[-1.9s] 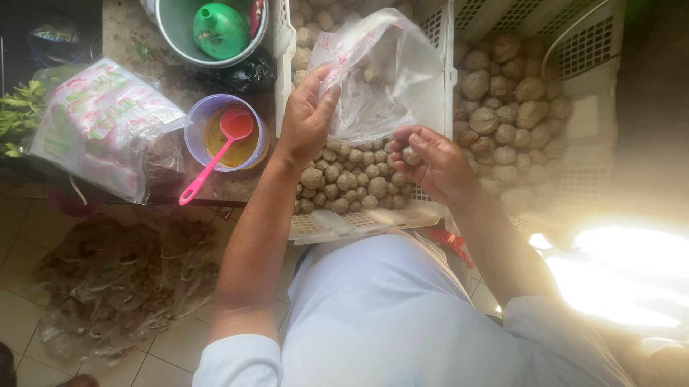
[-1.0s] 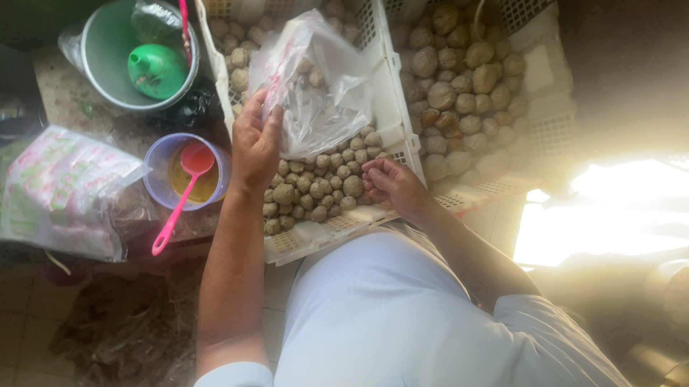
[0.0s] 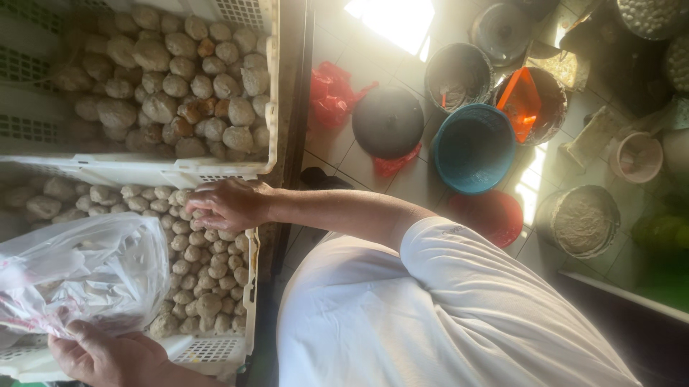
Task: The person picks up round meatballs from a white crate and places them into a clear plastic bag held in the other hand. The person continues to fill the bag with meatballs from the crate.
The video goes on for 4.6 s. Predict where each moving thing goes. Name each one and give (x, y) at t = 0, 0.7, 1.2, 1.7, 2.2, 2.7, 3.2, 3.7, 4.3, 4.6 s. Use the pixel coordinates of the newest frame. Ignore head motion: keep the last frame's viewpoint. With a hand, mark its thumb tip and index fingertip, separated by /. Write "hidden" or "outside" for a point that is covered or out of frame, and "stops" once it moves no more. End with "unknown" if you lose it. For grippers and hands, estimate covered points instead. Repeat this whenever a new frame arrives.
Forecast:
clear plastic bag: (86, 274) (22, 302) (20, 294) outside outside (5, 302) (49, 299) (23, 288) (18, 294) (16, 310)
small round meatball: hidden hidden hidden outside outside outside (38, 319) hidden hidden hidden
left hand: (70, 326)/(54, 316) (36, 355)/(9, 350) (14, 325)/outside outside outside outside (35, 359)/(24, 337) (11, 340)/(2, 315) (49, 326)/(10, 321) (42, 328)/(7, 323)
right hand: (194, 224)/(190, 213) (166, 241)/(156, 232) (64, 281)/(32, 259) (30, 235)/outside (29, 261)/(17, 251) (6, 261)/outside (67, 266)/(3, 268) (163, 273)/(168, 267) (134, 285)/(126, 286) (117, 312)/(112, 313)

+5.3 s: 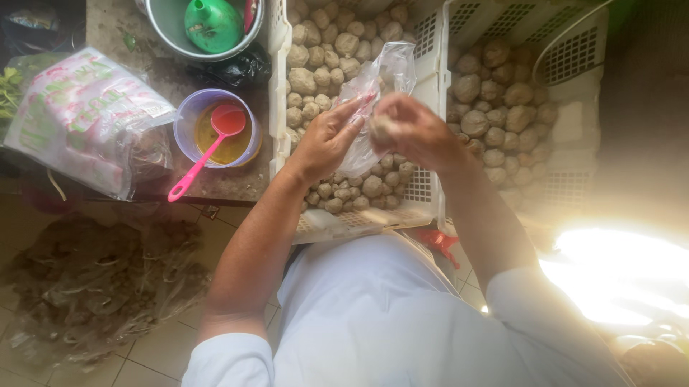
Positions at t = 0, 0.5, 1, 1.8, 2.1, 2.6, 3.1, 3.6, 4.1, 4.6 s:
left hand: (363, 120)/(370, 94) (349, 103)/(352, 67) (353, 120)/(355, 74) (351, 130)/(357, 82) (354, 127)/(362, 77) (351, 127)/(355, 79) (351, 130)/(356, 80) (352, 129)/(358, 76) (351, 137)/(364, 80) (352, 129)/(354, 75)
right hand: (387, 128)/(376, 120) (339, 190)/(330, 181) (374, 168)/(359, 160) (371, 216)/(360, 202) (374, 123)/(376, 94) (334, 195)/(329, 192) (387, 105)/(390, 85) (353, 189)/(343, 181) (401, 103)/(390, 94) (386, 170)/(383, 162)

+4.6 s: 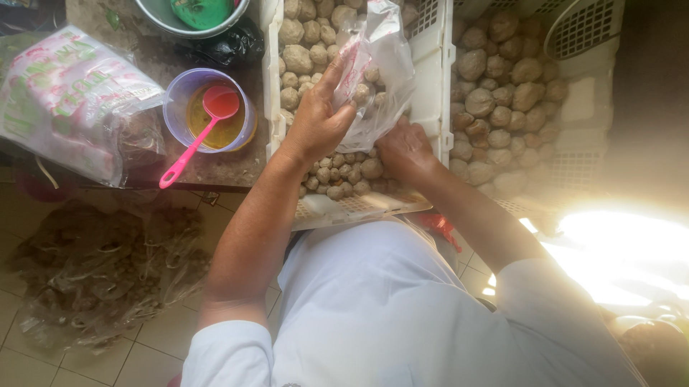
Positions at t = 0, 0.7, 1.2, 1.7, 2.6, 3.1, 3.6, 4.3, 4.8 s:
clear plastic bag: (375, 77) (383, 66) (377, 79) (376, 78) (379, 79) (376, 81) (391, 76) (389, 79) (382, 81)
left hand: (349, 107)/(350, 47) (350, 116)/(363, 51) (353, 109)/(355, 44) (344, 115)/(352, 51) (364, 102)/(350, 45) (353, 109)/(354, 44) (355, 98)/(352, 28) (372, 99)/(370, 75) (354, 103)/(360, 82)
right hand: (386, 151)/(383, 143) (376, 82)/(367, 70) (389, 141)/(383, 131) (390, 156)/(386, 146) (372, 145)/(362, 132) (367, 168)/(357, 161) (416, 63)/(444, 36) (399, 155)/(397, 152) (386, 140)/(370, 129)

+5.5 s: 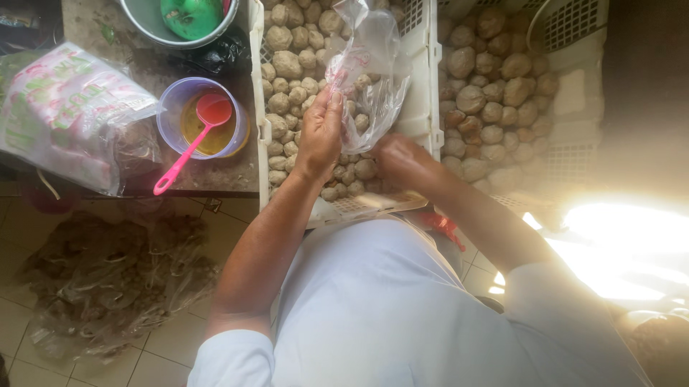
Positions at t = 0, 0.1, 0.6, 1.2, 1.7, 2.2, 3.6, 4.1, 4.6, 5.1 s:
clear plastic bag: (368, 77) (371, 78) (370, 74) (369, 79) (365, 66) (366, 75) (360, 77) (365, 72) (372, 74) (382, 75)
left hand: (338, 96)/(346, 74) (337, 97)/(346, 76) (343, 103)/(349, 82) (332, 91)/(339, 69) (337, 96)/(347, 75) (330, 89)/(336, 66) (318, 85)/(325, 62) (329, 90)/(335, 66) (346, 100)/(352, 73) (317, 49)/(338, 40)
right hand: (374, 173)/(374, 159) (372, 179)/(367, 157) (376, 122)/(363, 129) (335, 152)/(319, 134) (365, 110)/(355, 99) (338, 152)/(323, 136) (316, 166)/(306, 148) (337, 163)/(317, 149) (360, 86)/(356, 74) (421, 52)/(460, 0)

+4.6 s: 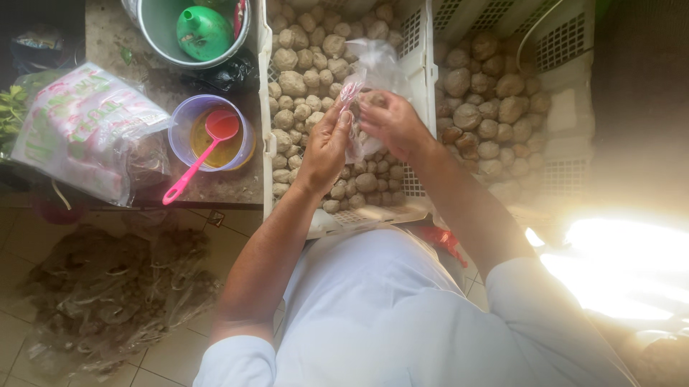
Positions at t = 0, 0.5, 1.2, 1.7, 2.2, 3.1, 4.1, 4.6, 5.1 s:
clear plastic bag: (371, 91) (381, 93) (350, 84) (351, 81) (346, 79) (344, 76) (349, 78) (349, 88) (346, 80)
left hand: (346, 116)/(353, 91) (320, 69)/(340, 61) (318, 88)/(331, 75) (316, 89)/(329, 76) (314, 86)/(326, 65) (319, 94)/(331, 77) (317, 95)/(326, 74) (316, 94)/(321, 67) (315, 94)/(320, 66)
right hand: (360, 103)/(356, 92) (417, 72)/(452, 26) (350, 177)/(354, 168) (349, 177)/(346, 167) (363, 139)/(360, 139) (356, 111)/(347, 99) (379, 156)/(367, 146) (358, 93)/(359, 76) (370, 162)/(364, 158)

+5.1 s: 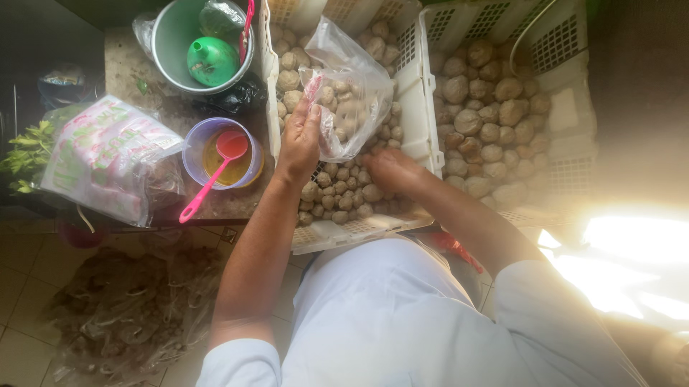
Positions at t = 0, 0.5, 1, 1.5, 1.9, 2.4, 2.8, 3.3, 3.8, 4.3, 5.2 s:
right hand: (376, 170)/(369, 167) (351, 108)/(344, 101) (385, 169)/(385, 167) (339, 95)/(330, 89) (397, 148)/(398, 148) (397, 155)/(392, 148) (349, 104)/(340, 88) (394, 122)/(395, 118) (346, 120)/(346, 119) (398, 156)/(396, 154) (366, 108)/(369, 107)

